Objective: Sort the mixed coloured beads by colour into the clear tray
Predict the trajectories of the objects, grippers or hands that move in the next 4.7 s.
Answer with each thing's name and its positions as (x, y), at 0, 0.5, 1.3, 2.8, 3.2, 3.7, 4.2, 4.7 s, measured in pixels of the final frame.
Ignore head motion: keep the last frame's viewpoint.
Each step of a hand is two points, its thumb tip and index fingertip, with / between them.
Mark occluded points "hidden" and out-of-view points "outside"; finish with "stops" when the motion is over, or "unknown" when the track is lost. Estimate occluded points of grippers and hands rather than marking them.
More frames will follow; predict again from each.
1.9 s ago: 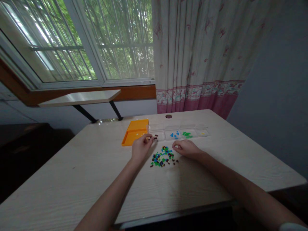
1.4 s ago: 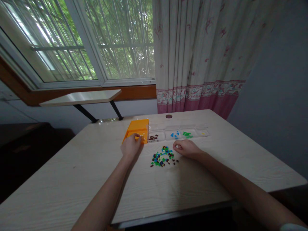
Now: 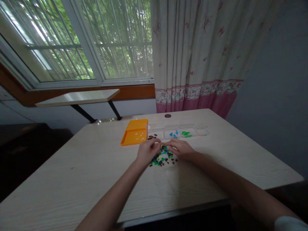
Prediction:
white bead: (161, 143) (157, 139) (157, 140) hidden hidden hidden hidden hidden
yellow bead: hidden hidden hidden hidden (167, 148) (166, 146) (166, 146) (172, 140)
left hand: (161, 144)/(161, 143) (156, 139)/(155, 139) (157, 140)/(157, 139) (160, 145)/(159, 147) (165, 151)/(165, 149) (164, 147)/(164, 146) (165, 148)/(165, 147) (152, 164)/(147, 160)
right hand: (168, 149)/(164, 145) (169, 150)/(164, 146) (171, 149)/(164, 148) (171, 150)/(171, 150) (169, 147)/(169, 148) (168, 146)/(167, 146) (168, 147)/(168, 146) (174, 142)/(173, 141)

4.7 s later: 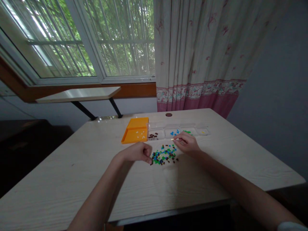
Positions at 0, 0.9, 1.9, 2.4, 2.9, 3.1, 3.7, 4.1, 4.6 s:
yellow bead: (172, 139) (178, 136) hidden hidden hidden hidden hidden hidden hidden
dark brown bead: hidden hidden hidden (166, 148) (167, 146) (167, 146) (158, 135) (156, 134) hidden
left hand: (152, 163)/(147, 159) (154, 160)/(153, 161) (160, 147)/(164, 146) (166, 150)/(166, 149) (166, 148)/(166, 147) (165, 147)/(165, 147) (156, 136)/(157, 136) (154, 135)/(155, 135) (152, 135)/(152, 135)
right hand: (175, 141)/(174, 140) (180, 138)/(178, 137) (186, 134)/(185, 134) (168, 151)/(167, 149) (170, 149)/(168, 147) (169, 149)/(168, 148) (173, 161)/(170, 162) (174, 160)/(170, 161) (171, 154)/(169, 153)

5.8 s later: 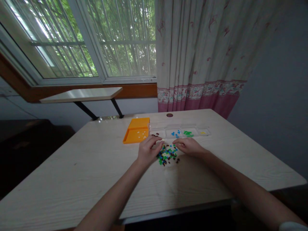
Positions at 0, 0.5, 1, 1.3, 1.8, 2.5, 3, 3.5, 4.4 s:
white bead: (163, 141) (162, 139) (160, 137) (144, 132) hidden hidden hidden hidden hidden
white bead: hidden hidden hidden hidden hidden (169, 147) (169, 148) (158, 138) (158, 137)
left hand: (163, 143)/(162, 140) (161, 142)/(161, 139) (158, 141)/(159, 138) (144, 133)/(143, 132) (145, 135)/(146, 134) (167, 150)/(168, 147) (168, 150)/(169, 148) (158, 139)/(157, 137) (158, 139)/(157, 137)
right hand: (177, 145)/(173, 144) (176, 147)/(173, 147) (176, 147)/(175, 146) (179, 147)/(175, 148) (177, 149)/(176, 149) (171, 148)/(171, 150) (170, 148)/(170, 150) (177, 146)/(174, 144) (176, 149)/(174, 148)

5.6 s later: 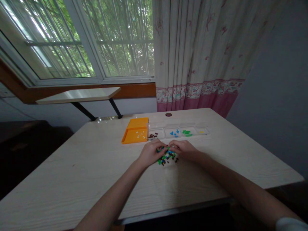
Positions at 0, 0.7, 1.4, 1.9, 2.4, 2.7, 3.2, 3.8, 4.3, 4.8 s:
green bead: (168, 148) (167, 147) (176, 135) (176, 136) (187, 129) hidden hidden hidden hidden hidden
green bead: hidden hidden hidden hidden hidden hidden (166, 150) (181, 133) (178, 136) (179, 136)
left hand: (166, 150)/(167, 148) (166, 149)/(167, 148) (156, 160)/(163, 161) (160, 157)/(163, 160) (163, 149)/(164, 152) (163, 148)/(163, 151) (166, 149)/(165, 152) (154, 146)/(154, 148) (157, 149)/(157, 150) (156, 151)/(158, 151)
right hand: (170, 150)/(168, 147) (169, 149)/(169, 147) (177, 137)/(176, 135) (179, 137)/(177, 135) (189, 129)/(189, 128) (179, 138)/(177, 136) (169, 153)/(167, 149) (182, 135)/(180, 132) (180, 137)/(178, 135) (181, 137)/(179, 135)

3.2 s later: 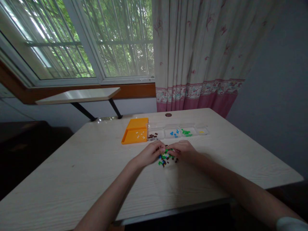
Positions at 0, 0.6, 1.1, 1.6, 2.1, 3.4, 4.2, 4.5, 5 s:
green bead: (166, 150) (181, 133) (178, 136) (179, 136) (186, 131) hidden hidden hidden hidden
green bead: hidden hidden hidden hidden hidden hidden (166, 145) (167, 146) (176, 136)
left hand: (166, 149)/(165, 152) (154, 147)/(154, 149) (157, 149)/(157, 150) (156, 151)/(158, 151) (156, 149)/(157, 151) (163, 147)/(163, 151) (167, 148)/(167, 146) (165, 147)/(165, 147) (152, 151)/(152, 152)
right hand: (169, 153)/(167, 150) (182, 135)/(180, 133) (180, 138)/(178, 135) (181, 137)/(179, 135) (188, 131)/(187, 130) (169, 150)/(166, 148) (168, 147)/(168, 145) (169, 146)/(169, 145) (179, 136)/(178, 135)

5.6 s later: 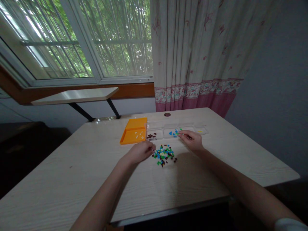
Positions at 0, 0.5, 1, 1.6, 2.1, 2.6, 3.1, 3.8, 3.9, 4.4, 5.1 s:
green bead: (178, 134) (186, 128) hidden hidden hidden hidden hidden hidden hidden hidden hidden
dark brown bead: hidden hidden hidden (164, 148) (164, 144) (156, 136) (155, 136) hidden hidden hidden hidden
left hand: (153, 151)/(154, 152) (151, 150)/(152, 151) (158, 147)/(159, 149) (162, 150)/(163, 150) (161, 146)/(162, 145) (155, 139)/(155, 138) (153, 138)/(154, 137) (156, 140)/(157, 139) (161, 145)/(162, 144) (165, 148)/(166, 146) (165, 148)/(166, 145)
right hand: (179, 135)/(177, 134) (187, 128)/(187, 128) (171, 142)/(170, 141) (166, 150)/(165, 148) (168, 147)/(166, 144) (172, 146)/(167, 146) (172, 146)/(169, 145) (170, 146)/(168, 144) (169, 146)/(168, 144) (167, 148)/(167, 145) (167, 148)/(167, 145)

